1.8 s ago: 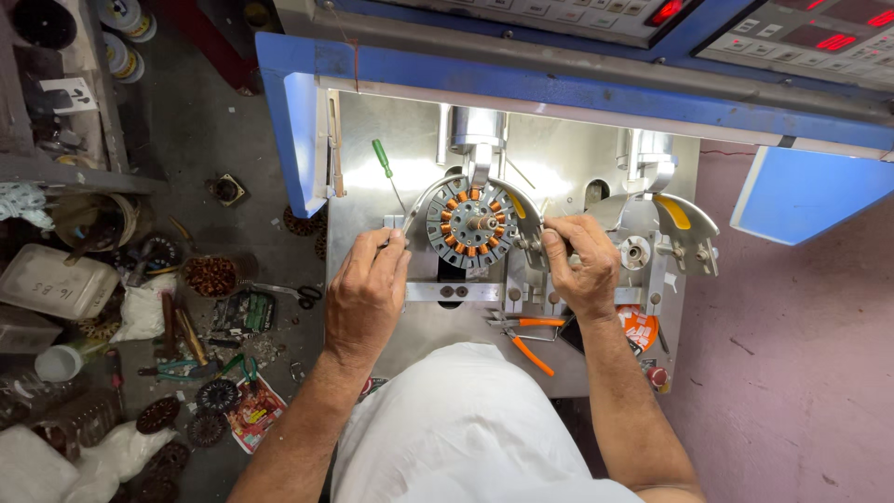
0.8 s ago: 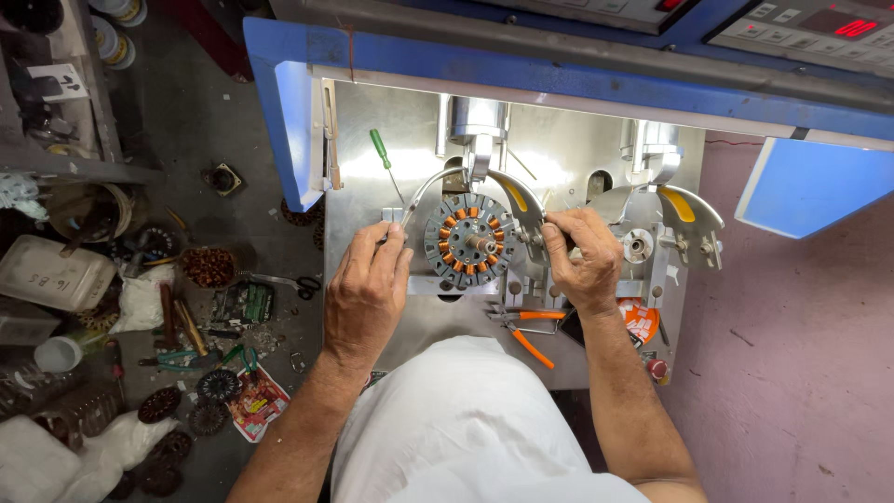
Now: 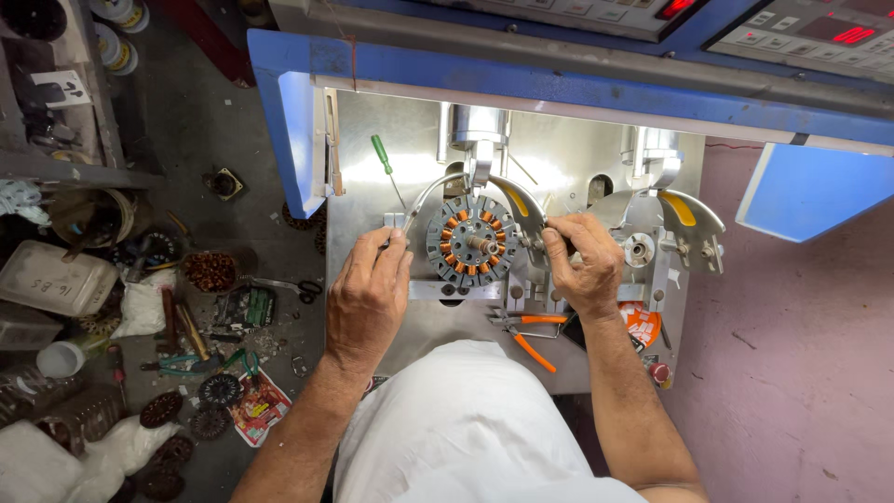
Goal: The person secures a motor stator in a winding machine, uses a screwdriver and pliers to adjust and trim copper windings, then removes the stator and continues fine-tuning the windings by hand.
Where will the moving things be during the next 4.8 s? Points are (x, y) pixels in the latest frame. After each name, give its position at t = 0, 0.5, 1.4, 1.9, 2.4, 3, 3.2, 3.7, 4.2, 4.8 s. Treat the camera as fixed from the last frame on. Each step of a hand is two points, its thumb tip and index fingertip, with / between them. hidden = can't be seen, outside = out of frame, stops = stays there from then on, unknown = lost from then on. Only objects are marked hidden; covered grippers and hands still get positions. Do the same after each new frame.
motor stator with copper windings: (471, 242) (471, 242) (471, 242) (438, 215) (421, 216) (425, 217) (428, 216) (433, 215) (437, 218) (444, 219)
left hand: (409, 258)/(400, 234) (397, 292)/(358, 254) (392, 328)/(369, 302) (415, 228)/(433, 204) (410, 201)/(434, 187) (410, 201)/(434, 187) (411, 201)/(435, 187) (411, 201)/(436, 186) (417, 203)/(436, 185) (424, 201)/(436, 187)
right hand: (549, 228)/(548, 221) (546, 227)/(546, 218) (554, 222)/(555, 206) (442, 181)/(438, 165) (439, 181)/(442, 172) (445, 191)/(449, 180) (452, 194)/(454, 181) (452, 192)/(444, 178) (455, 197)/(443, 165) (459, 202)/(448, 183)

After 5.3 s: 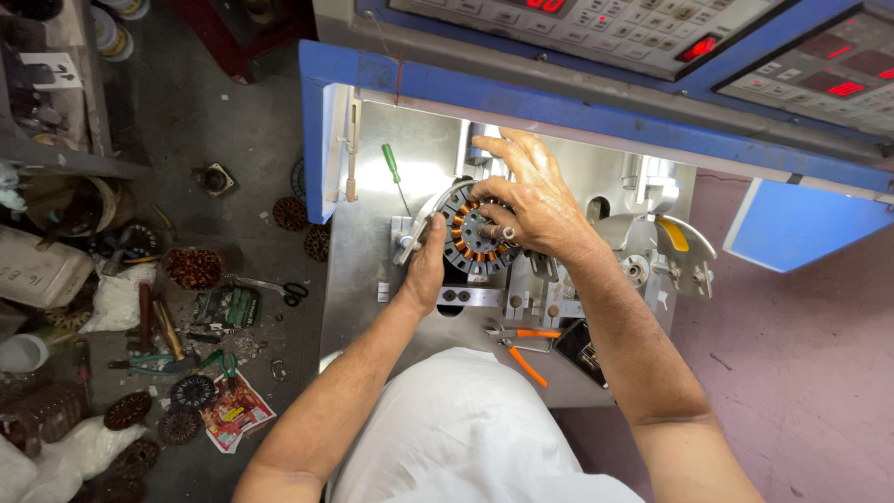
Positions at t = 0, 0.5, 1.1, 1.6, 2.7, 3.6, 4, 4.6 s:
left hand: (437, 215)/(456, 202) (466, 246)/(467, 246) (470, 249)/(472, 251) (384, 351)/(362, 342) (376, 391)/(358, 368) (383, 352)/(368, 330) (392, 349)/(379, 325) (382, 352)/(375, 317)
right hand: (483, 215)/(479, 198) (540, 231)/(539, 210) (526, 253)/(528, 230) (569, 258)/(579, 237) (620, 250)/(637, 228) (635, 256)/(639, 232) (624, 278)/(639, 250) (628, 298)/(652, 271)

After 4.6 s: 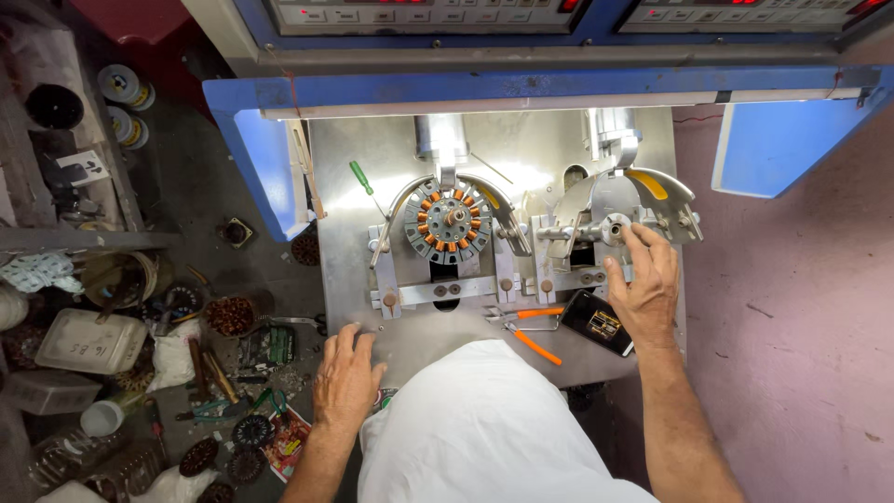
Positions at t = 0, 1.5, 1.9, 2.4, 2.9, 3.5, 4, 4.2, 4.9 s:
left hand: (384, 369)/(370, 336) (390, 354)/(363, 307) stops

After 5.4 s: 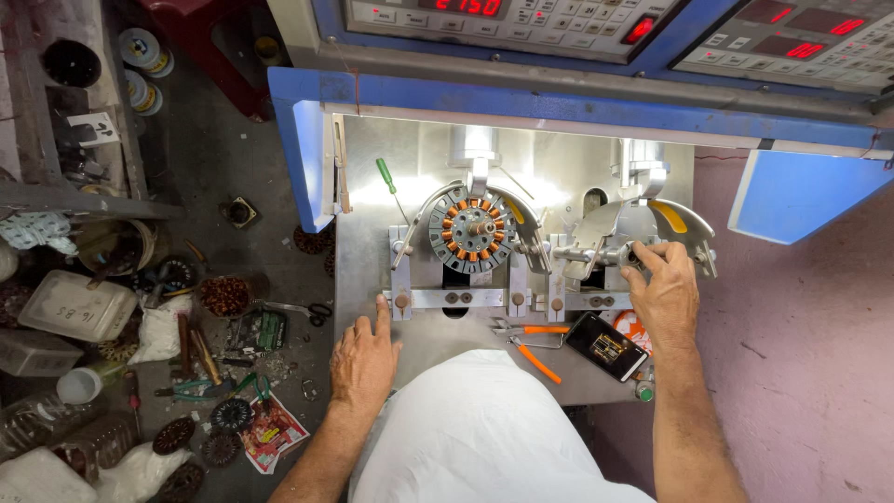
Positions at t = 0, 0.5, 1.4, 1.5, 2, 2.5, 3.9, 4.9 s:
left hand: (400, 347)/(379, 300) (400, 347)/(379, 299) (399, 347)/(377, 301) (400, 347)/(377, 301) (400, 348)/(377, 302) (399, 346)/(377, 299) (408, 287)/(396, 256) (405, 298)/(391, 256)
right hand: (621, 273)/(634, 247) (622, 273)/(634, 248) (622, 274)/(634, 248) (622, 273)/(633, 248) (622, 272)/(632, 247) (622, 274)/(632, 247) (540, 253)/(544, 238) (537, 252)/(540, 236)

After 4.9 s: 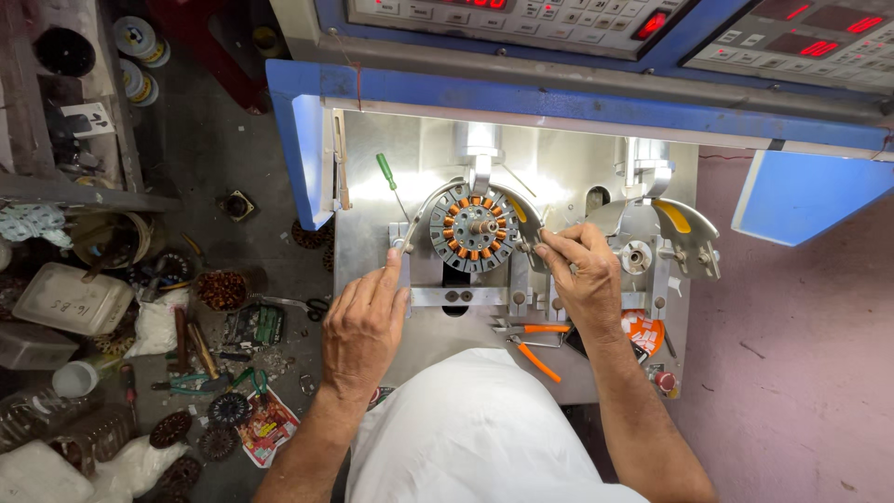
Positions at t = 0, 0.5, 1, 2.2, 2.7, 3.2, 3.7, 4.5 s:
left hand: (405, 294)/(392, 252) (388, 363)/(376, 346) (378, 404)/(370, 373) (377, 395)/(373, 364) (377, 394)/(373, 361) (378, 396)/(372, 365) (377, 392)/(373, 360) (386, 253)/(376, 239)
right hand: (539, 248)/(542, 233) (541, 249)/(544, 234) (542, 246)/(546, 230) (541, 246)/(544, 229) (543, 245)/(548, 228) (543, 247)/(545, 230) (543, 249)/(548, 232) (549, 237)/(556, 218)

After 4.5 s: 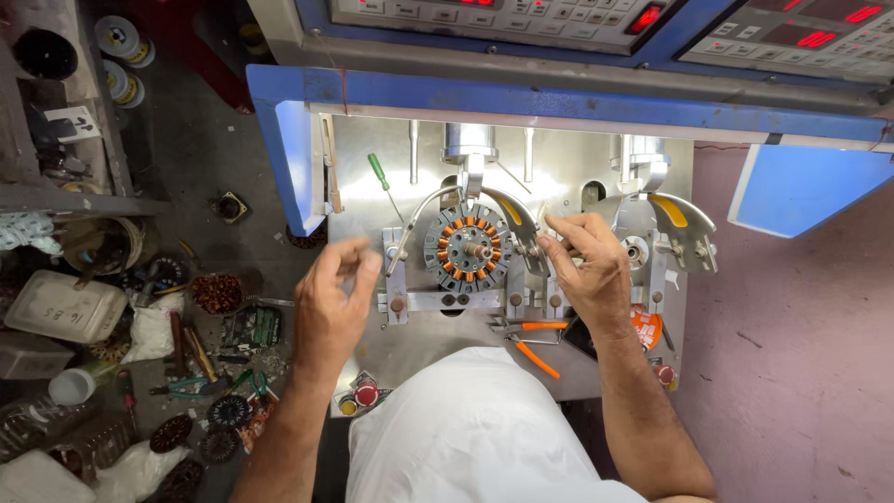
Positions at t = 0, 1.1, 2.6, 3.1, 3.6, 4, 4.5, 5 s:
left hand: (375, 261)/(364, 246) (412, 166)/(394, 153) (440, 153)/(422, 145) (449, 220)/(442, 200) (462, 273)/(449, 240) (456, 284)/(453, 280) (505, 373)/(476, 361) (526, 385)/(532, 369)
right hand: (541, 239)/(547, 219) (520, 189)/(530, 163) (523, 178)/(530, 170) (508, 190)/(507, 174) (475, 201)/(439, 193) (443, 239)/(453, 224) (512, 280)/(504, 278) (553, 349)/(545, 339)

